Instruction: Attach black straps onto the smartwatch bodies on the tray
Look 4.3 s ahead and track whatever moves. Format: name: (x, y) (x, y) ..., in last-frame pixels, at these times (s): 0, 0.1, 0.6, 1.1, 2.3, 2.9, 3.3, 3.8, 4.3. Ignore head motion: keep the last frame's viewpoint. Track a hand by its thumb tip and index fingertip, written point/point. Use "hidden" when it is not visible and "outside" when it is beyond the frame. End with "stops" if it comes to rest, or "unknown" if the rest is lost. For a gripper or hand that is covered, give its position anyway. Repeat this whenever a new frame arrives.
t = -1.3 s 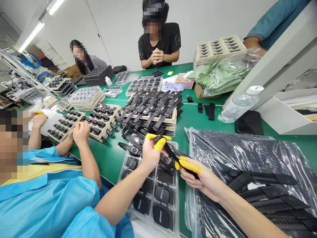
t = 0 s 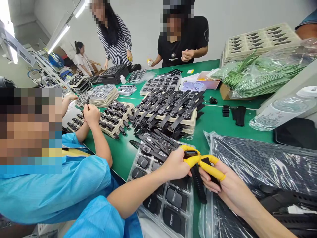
black smartwatch: (191, 155) (191, 155) (196, 160) (196, 160) (201, 158) (171, 167) (180, 178) (179, 174) (181, 174)
black watch strap: (212, 173) (213, 174) (213, 176) (213, 176) (215, 168) (188, 181) (197, 192) (197, 188) (197, 188)
left hand: (202, 158)/(196, 152) (200, 160)/(200, 153) (190, 162)/(205, 156) (189, 161)/(204, 154) (192, 160)/(203, 145) (159, 158)/(162, 158) (164, 164)/(172, 167) (163, 161)/(165, 158) (149, 165)/(152, 163)
right hand: (203, 160)/(202, 166) (206, 160)/(204, 169) (205, 162)/(204, 174) (203, 162)/(204, 172) (206, 163)/(203, 165) (195, 186)/(186, 181) (202, 200)/(196, 198) (202, 195)/(201, 199) (193, 177)/(193, 177)

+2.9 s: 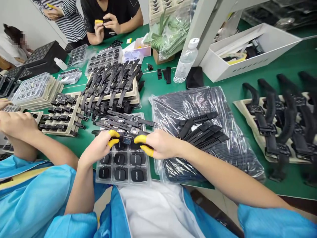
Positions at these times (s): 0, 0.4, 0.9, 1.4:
black smartwatch: (126, 141) (136, 146) (134, 143) (134, 143)
black watch strap: (140, 145) (148, 149) (147, 147) (146, 147)
left hand: (116, 139)/(119, 137) (123, 141)/(130, 140) (121, 139)/(122, 136) (114, 148)/(116, 145)
right hand: (144, 147)/(139, 146) (151, 153)/(148, 154) (150, 150)/(150, 153) (141, 141)/(143, 140)

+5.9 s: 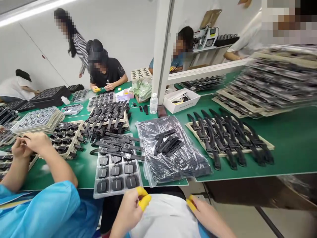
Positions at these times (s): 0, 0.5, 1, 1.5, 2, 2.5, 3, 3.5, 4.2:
left hand: (149, 198)/(149, 204) (159, 219)/(156, 215) unknown
right hand: (186, 204)/(187, 210) (152, 218)/(164, 222) (142, 200)/(148, 202) (136, 182)/(140, 186) (135, 158)/(140, 161) (145, 169)/(148, 177) (155, 203)/(153, 208) (153, 199)/(159, 206) (151, 197)/(151, 198)

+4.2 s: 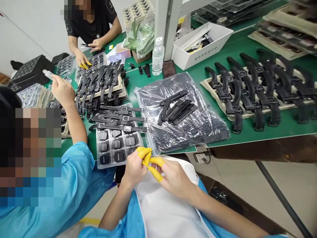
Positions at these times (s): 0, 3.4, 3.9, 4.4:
left hand: (146, 158)/(152, 152) (159, 179)/(158, 178) (162, 178)/(160, 179) (143, 152)/(147, 150)

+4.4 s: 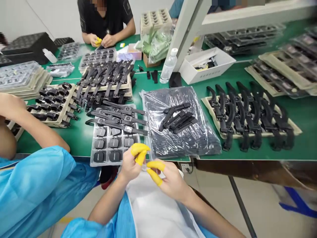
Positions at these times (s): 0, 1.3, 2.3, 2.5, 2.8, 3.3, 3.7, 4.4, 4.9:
black smartwatch body: (116, 131) (116, 131) (116, 131) (116, 131) (116, 131) (116, 131) (116, 131) (116, 132) (130, 108)
black watch straps: (167, 119) (167, 119) (167, 119) (167, 119) (167, 119) (167, 119) (168, 117) (148, 109) (147, 111)
left hand: (144, 155)/(148, 153) (139, 153)/(143, 152) (149, 157)/(150, 153) (145, 157)/(148, 152) (131, 163)/(137, 154) (111, 173)/(118, 171) (110, 142)/(116, 137) (115, 123)/(116, 120) (130, 109)/(133, 102)
right hand: (151, 170)/(148, 172) (149, 164)/(147, 171) (148, 177)/(152, 186) (148, 175)/(150, 187) (147, 182)/(141, 180) (171, 113)/(175, 106) (167, 109)/(171, 105) (147, 93)/(144, 102) (145, 98)/(147, 111)

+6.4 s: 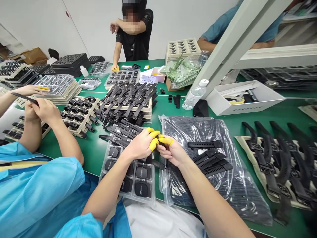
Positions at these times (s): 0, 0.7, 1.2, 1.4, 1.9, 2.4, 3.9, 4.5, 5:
black smartwatch body: (156, 139) (152, 135) (135, 124) (153, 135) (156, 135) (158, 136) (129, 155) (142, 152) (142, 152)
black watch straps: (164, 146) (168, 149) (168, 144) (164, 146) (164, 147) (165, 144) (143, 160) (157, 160) (157, 160)
left hand: (155, 141)/(160, 133) (156, 136)/(155, 133) (140, 121)/(137, 118) (153, 137)/(159, 129) (150, 138)/(160, 130) (154, 138)/(162, 131) (115, 148)/(119, 149) (105, 151)/(107, 150) (109, 150)/(111, 147)
right hand: (157, 138)/(159, 141) (160, 132)/(160, 144) (159, 134)/(160, 138) (159, 137)/(159, 139) (158, 138)/(160, 141) (160, 138)/(163, 140) (142, 160)/(139, 160) (148, 139)/(146, 139) (224, 148)/(214, 139)

